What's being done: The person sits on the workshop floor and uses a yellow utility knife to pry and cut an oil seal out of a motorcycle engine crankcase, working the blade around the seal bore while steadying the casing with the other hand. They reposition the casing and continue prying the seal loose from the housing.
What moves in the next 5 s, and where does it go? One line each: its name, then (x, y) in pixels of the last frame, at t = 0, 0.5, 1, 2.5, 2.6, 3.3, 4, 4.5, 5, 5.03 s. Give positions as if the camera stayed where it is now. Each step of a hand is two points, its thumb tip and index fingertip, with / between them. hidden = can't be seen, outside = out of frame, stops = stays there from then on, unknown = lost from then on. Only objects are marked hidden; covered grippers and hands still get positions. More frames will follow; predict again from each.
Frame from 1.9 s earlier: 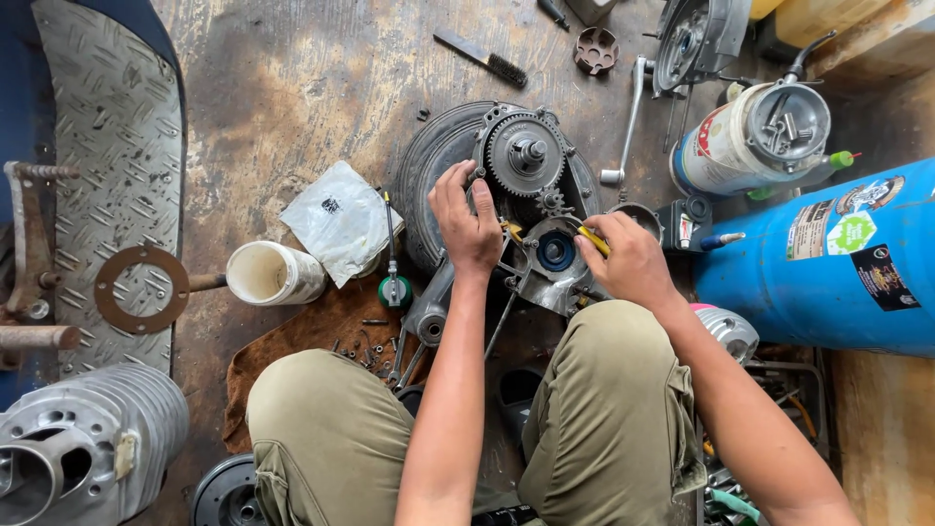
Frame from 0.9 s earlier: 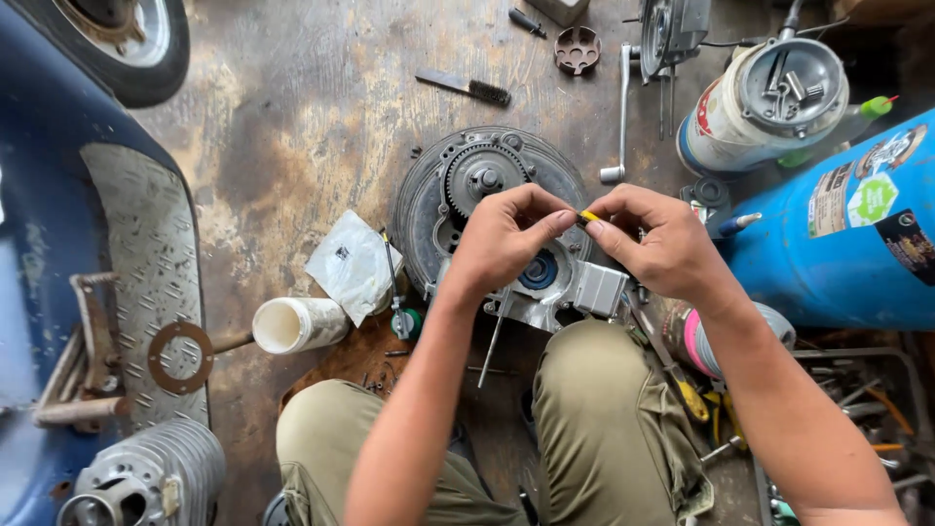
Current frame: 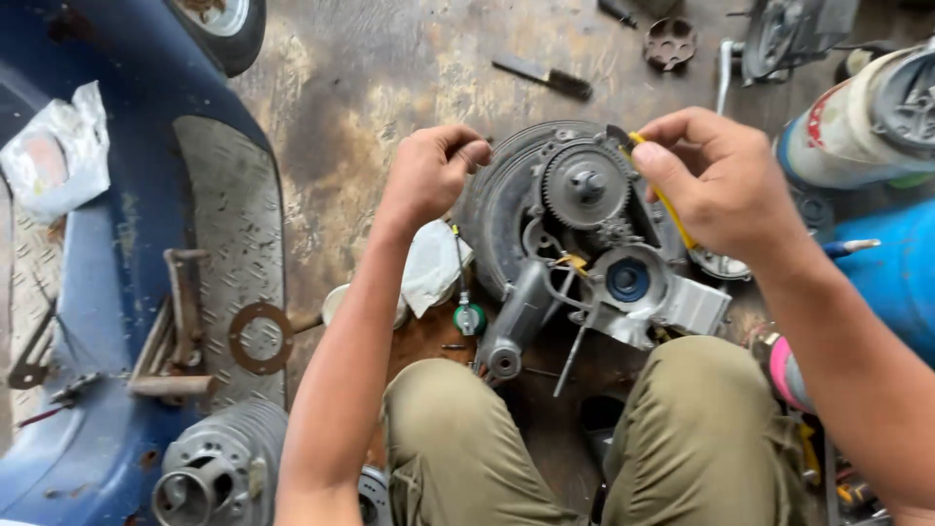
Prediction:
yellow utility knife: (665, 197) (580, 222) (667, 299) (690, 315) (697, 303) (593, 329) (585, 330) stops
left hand: (481, 149)/(480, 157) (389, 173)/(389, 147) (487, 156)/(490, 132) (627, 228)/(631, 211) (633, 255)/(636, 232) (604, 199)/(616, 180) (602, 193)/(617, 171) stops
right hand: (638, 160)/(636, 153) (551, 174)/(551, 165) (693, 272)/(707, 256) (656, 294)/(672, 280) (674, 292)/(682, 272) (582, 303)/(603, 295) (579, 303)/(600, 296) stops

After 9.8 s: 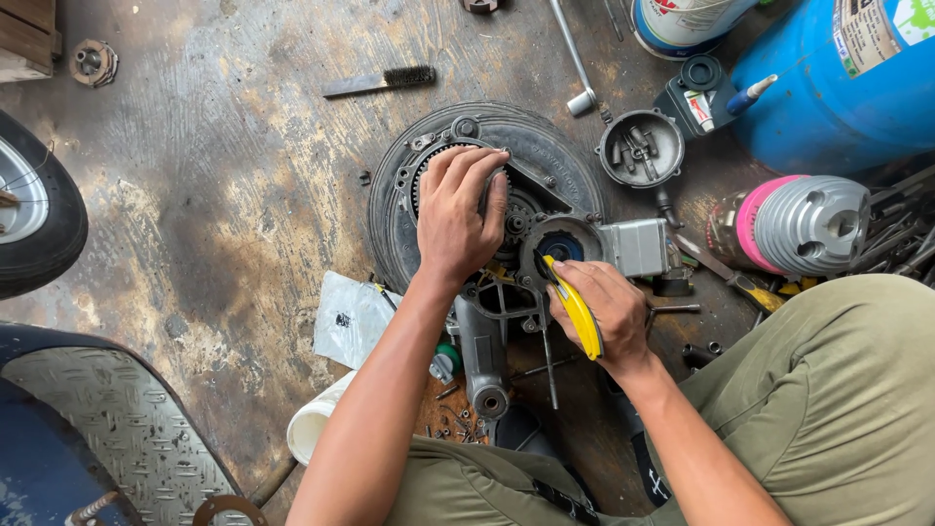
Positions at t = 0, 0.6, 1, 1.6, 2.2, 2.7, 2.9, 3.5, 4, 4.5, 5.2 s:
yellow utility knife: (576, 307) (581, 315) (581, 311) (584, 320) (581, 316) (580, 320) (581, 318) (583, 315) (582, 320) (581, 315) (626, 301)
left hand: (503, 177)/(502, 156) (501, 175)/(503, 155) (501, 176)/(503, 155) (500, 175)/(502, 155) (499, 175)/(501, 155) (500, 175)/(501, 156) (497, 176)/(499, 156) (496, 176)/(497, 159) (497, 176)/(498, 159) (498, 175)/(500, 158) (522, 201)/(524, 188)
right hand: (555, 287)/(560, 266) (555, 298)/(555, 275) (557, 296)/(556, 272) (558, 298)/(558, 276) (557, 297)/(557, 275) (558, 299)/(556, 278) (558, 299)/(556, 279) (558, 297)/(556, 274) (555, 300)/(554, 278) (558, 296)/(556, 273) (590, 290)/(594, 261)

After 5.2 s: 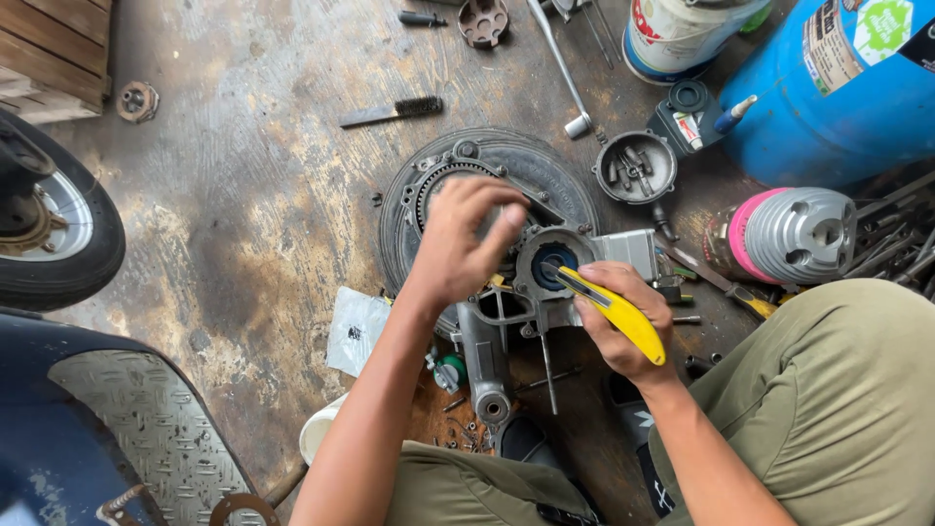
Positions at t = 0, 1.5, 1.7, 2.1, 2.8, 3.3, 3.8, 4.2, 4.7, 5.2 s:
yellow utility knife: (617, 311) (596, 299) (602, 303) (610, 311) (667, 277) (635, 232) (593, 239) (631, 210) (625, 227) (625, 227)
left hand: (517, 214)/(519, 203) (465, 176)/(431, 130) (476, 177)/(455, 134) (474, 172)/(459, 137) (538, 213)/(532, 178) (582, 273)/(574, 250) (542, 240)/(527, 189) (523, 211)/(512, 168) (513, 208)/(507, 177) (510, 208)/(509, 176)
right hand: (582, 301)/(585, 273) (573, 282)/(588, 260) (581, 282)/(596, 262) (589, 283)/(603, 266) (630, 275)/(632, 251) (648, 239)/(659, 194) (601, 256)/(582, 230) (592, 260)/(584, 239) (582, 264)/(583, 250) (584, 261)/(583, 251)

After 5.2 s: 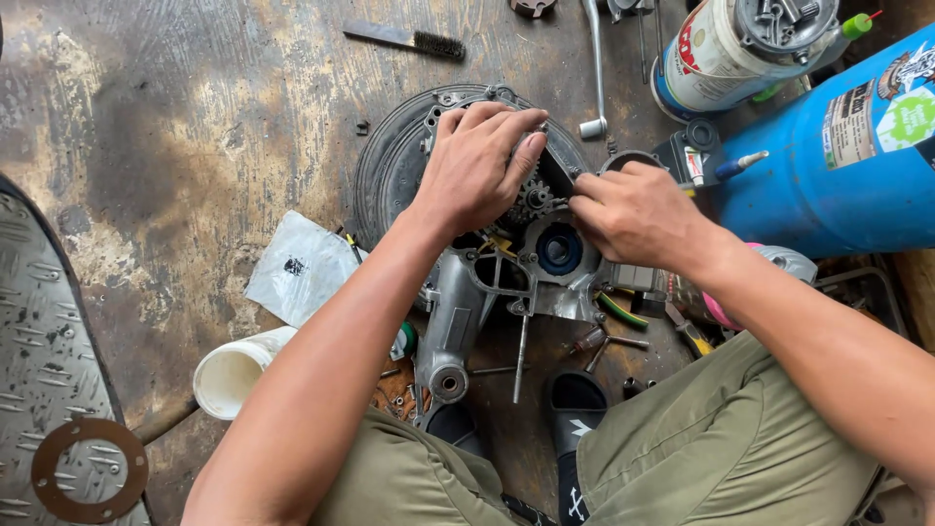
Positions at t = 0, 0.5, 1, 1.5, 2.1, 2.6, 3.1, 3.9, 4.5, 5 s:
yellow utility knife: (637, 197) (618, 233) (608, 241) (602, 238) (599, 239) (600, 237) (598, 234) (592, 231) stops
right hand: (584, 226)/(589, 213) (605, 249)/(612, 224) (598, 260)/(604, 242) (597, 256)/(604, 245) stops

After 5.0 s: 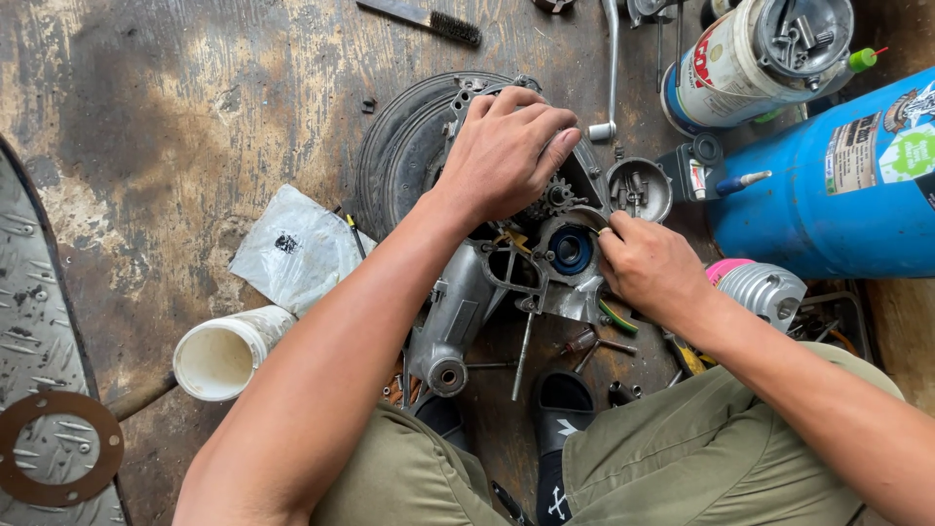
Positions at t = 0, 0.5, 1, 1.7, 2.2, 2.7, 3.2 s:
yellow utility knife: (605, 237) (604, 238) (605, 238) (607, 238) (605, 237) (607, 237) (633, 247)
left hand: (574, 135)/(569, 122) (575, 136)/(568, 124) (574, 134)/(569, 124) (575, 132)/(570, 122) (575, 131)/(570, 120) (575, 127)/(568, 118) (599, 160)/(589, 127)

